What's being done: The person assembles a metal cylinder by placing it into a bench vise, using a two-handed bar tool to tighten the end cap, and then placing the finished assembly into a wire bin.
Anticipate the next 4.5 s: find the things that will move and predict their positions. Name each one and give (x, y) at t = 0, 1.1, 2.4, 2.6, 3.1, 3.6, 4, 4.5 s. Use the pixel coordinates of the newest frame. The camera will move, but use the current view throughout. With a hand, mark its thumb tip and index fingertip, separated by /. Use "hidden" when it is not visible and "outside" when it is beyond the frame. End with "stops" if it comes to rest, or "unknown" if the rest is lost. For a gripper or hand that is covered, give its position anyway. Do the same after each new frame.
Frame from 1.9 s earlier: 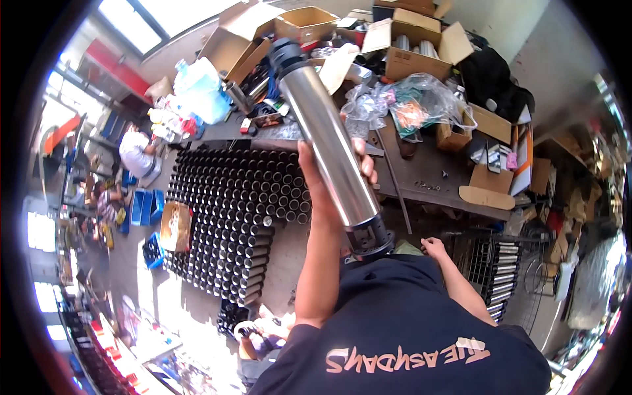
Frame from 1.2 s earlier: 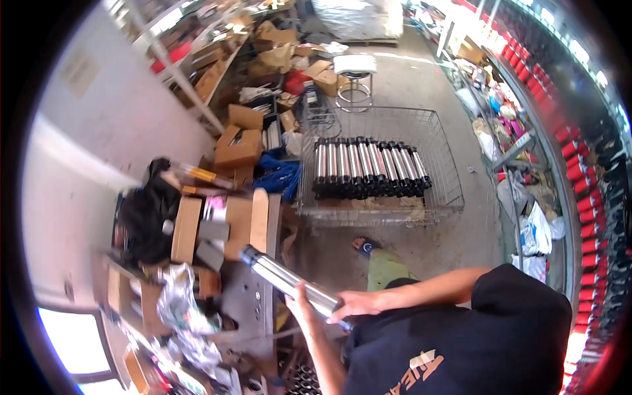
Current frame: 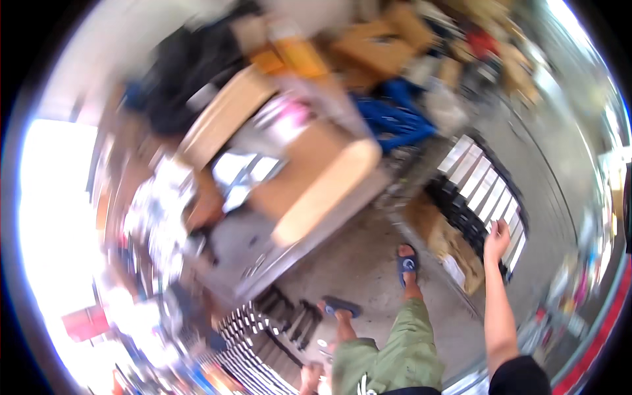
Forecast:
steel cylinder with black end caps: hidden (313, 371) (160, 339) (166, 344) (167, 336) (164, 320) (158, 357) (158, 357)
long metal bar: hidden (251, 283) (213, 322) (198, 323) (158, 385) (143, 346) (111, 284) (149, 321)
left hand: (319, 362)/(319, 364) (320, 391)/(327, 391) (148, 345)/(138, 341) (161, 362)/(143, 341) (153, 350)/(141, 340) (121, 345)/(124, 344) (154, 378)/(158, 377) (137, 358)/(137, 360)
right hand: (495, 226)/(497, 224) (304, 299)/(310, 300) (289, 353)/(307, 351) (275, 353)/(288, 350) outside (167, 384)/(170, 388) (103, 234)/(107, 229) (121, 321)/(128, 302)

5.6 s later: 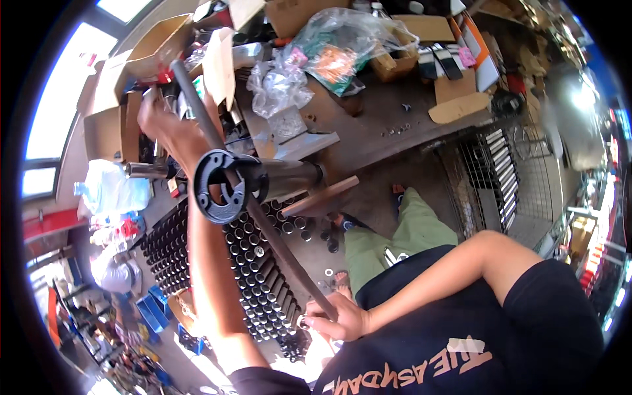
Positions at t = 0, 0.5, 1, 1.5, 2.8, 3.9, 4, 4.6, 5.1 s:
steel cylinder with black end caps: (276, 179) (276, 179) (276, 179) (276, 179) (276, 179) (278, 201) (301, 219) (363, 246) (344, 247)
long metal bar: (252, 202) (249, 235) (204, 229) (182, 135) (267, 91) (546, 150) (497, 156) (392, 173) (390, 180)
left hand: (207, 100)/(171, 97) (331, 303)/(336, 312) (244, 268)/(240, 298) (173, 235)/(166, 251) (167, 143)/(156, 147) (292, 236)/(253, 213) (315, 244)/(280, 236) (313, 255)/(376, 215) (301, 259)/(352, 217)
right hand: (309, 324)/(317, 326) (162, 99)/(150, 93) (213, 44)/(208, 37) (324, 13)/outside (437, 118)/(437, 105) (460, 177)/(465, 180) (438, 181)/(443, 186) (379, 164)/(374, 168) (431, 171)/(428, 175)

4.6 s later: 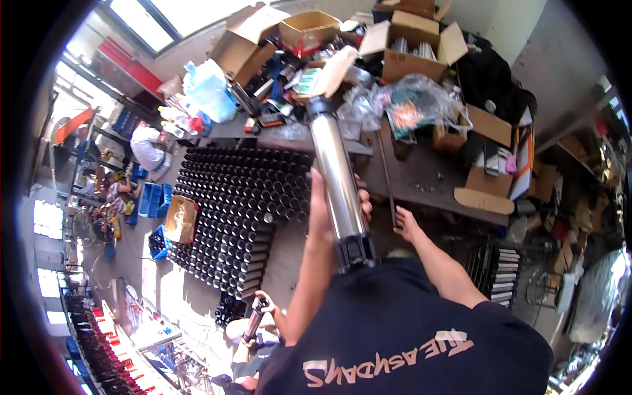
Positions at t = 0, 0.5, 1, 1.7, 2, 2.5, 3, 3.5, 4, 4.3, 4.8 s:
steel cylinder with black end caps: (339, 183) (327, 172) (343, 173) (327, 168) (324, 163) (326, 149) (343, 145) (331, 157) (317, 164) (352, 169) (498, 303)
left hand: (311, 170)/(358, 179) (305, 161)/(345, 168) (320, 167)/(364, 166) (302, 160)/(344, 165) (300, 156)/(346, 165) (288, 150)/(333, 141) (319, 142)/(362, 124) (304, 150)/(348, 151) (297, 159)/(345, 158) (334, 163)/(353, 168) (473, 272)/(471, 266)
right hand: (398, 206)/(394, 210) (435, 243)/(430, 245) (417, 240)/(414, 242) (430, 261)/(433, 264) (422, 247)/(422, 254) (422, 259)/(425, 262) (425, 252)/(427, 257) (424, 255)/(428, 259) (419, 254)/(423, 257) (413, 244)/(413, 246) (479, 300)/(469, 301)

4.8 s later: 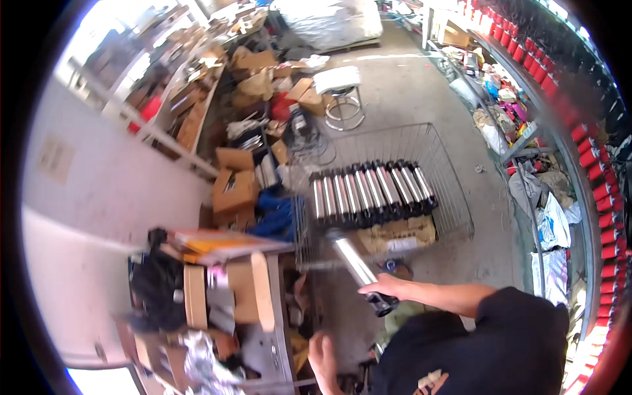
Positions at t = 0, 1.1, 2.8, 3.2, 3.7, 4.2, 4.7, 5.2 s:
left hand: (328, 341)/(325, 335) (387, 372)/(391, 374) outside outside outside outside outside outside
right hand: (362, 292)/(369, 296) (334, 278)/(331, 272) (330, 348)/(340, 339) (323, 371)/(334, 362) (314, 377)/(322, 368) outside outside outside

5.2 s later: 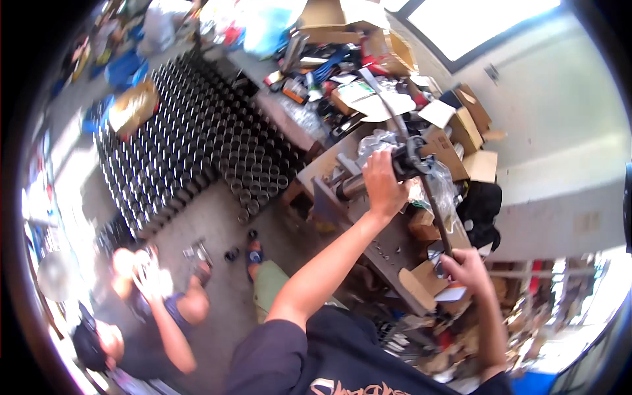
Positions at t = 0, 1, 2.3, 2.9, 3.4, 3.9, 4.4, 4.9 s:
steel cylinder with black end caps: (375, 178) (373, 163) (373, 163) (340, 162) (323, 229) (355, 213) (363, 207) (363, 212)
long metal bar: (419, 166) (400, 132) (417, 185) (403, 269) (361, 249) (368, 223) (365, 223) (365, 228)
left hand: (404, 173)/(391, 150) (344, 135)/(331, 140) (358, 172)/(373, 169) (320, 169)/(353, 145) (325, 240)/(319, 251) (354, 181)/(380, 222) (363, 177)/(389, 214) (368, 184)/(395, 222)
right hand: (440, 260)/(447, 269) (438, 124)/(437, 123) (420, 240)/(421, 243) (399, 322)/(398, 329) (350, 293)/(346, 301) (351, 261)/(349, 268) (346, 256)/(343, 262) (348, 266)/(344, 270)

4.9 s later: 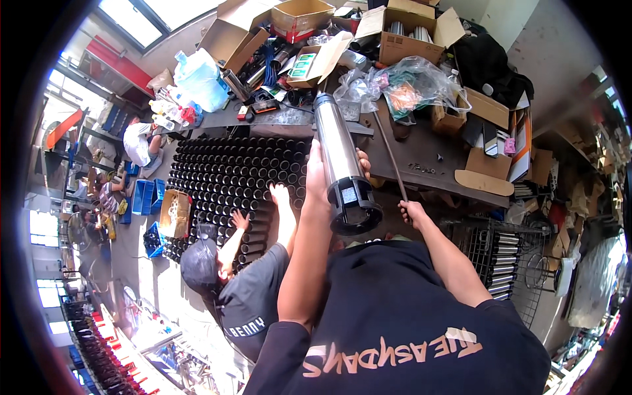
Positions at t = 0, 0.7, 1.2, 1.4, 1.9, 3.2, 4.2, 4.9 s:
steel cylinder with black end caps: (341, 158) (343, 173) (326, 123) (328, 121) (328, 123) (329, 112) (318, 141) (468, 255)
long metal bar: (392, 160) (413, 170) (393, 123) (395, 97) (396, 94) (397, 152) (392, 157) (392, 157)
left hand: (317, 139)/(358, 148) (330, 162)/(358, 166) (312, 107)/(325, 102) (314, 105)/(330, 100) (320, 108)/(332, 112) (299, 118)/(335, 92) (285, 133)/(334, 124) (478, 264)/(473, 260)
right hand: (401, 201)/(400, 206) (428, 227)/(433, 240) (459, 160)/(469, 168) (470, 107)/(480, 117) (472, 84)/(475, 96) (409, 193)/(410, 207) (431, 245)/(431, 250) (446, 288)/(447, 277)

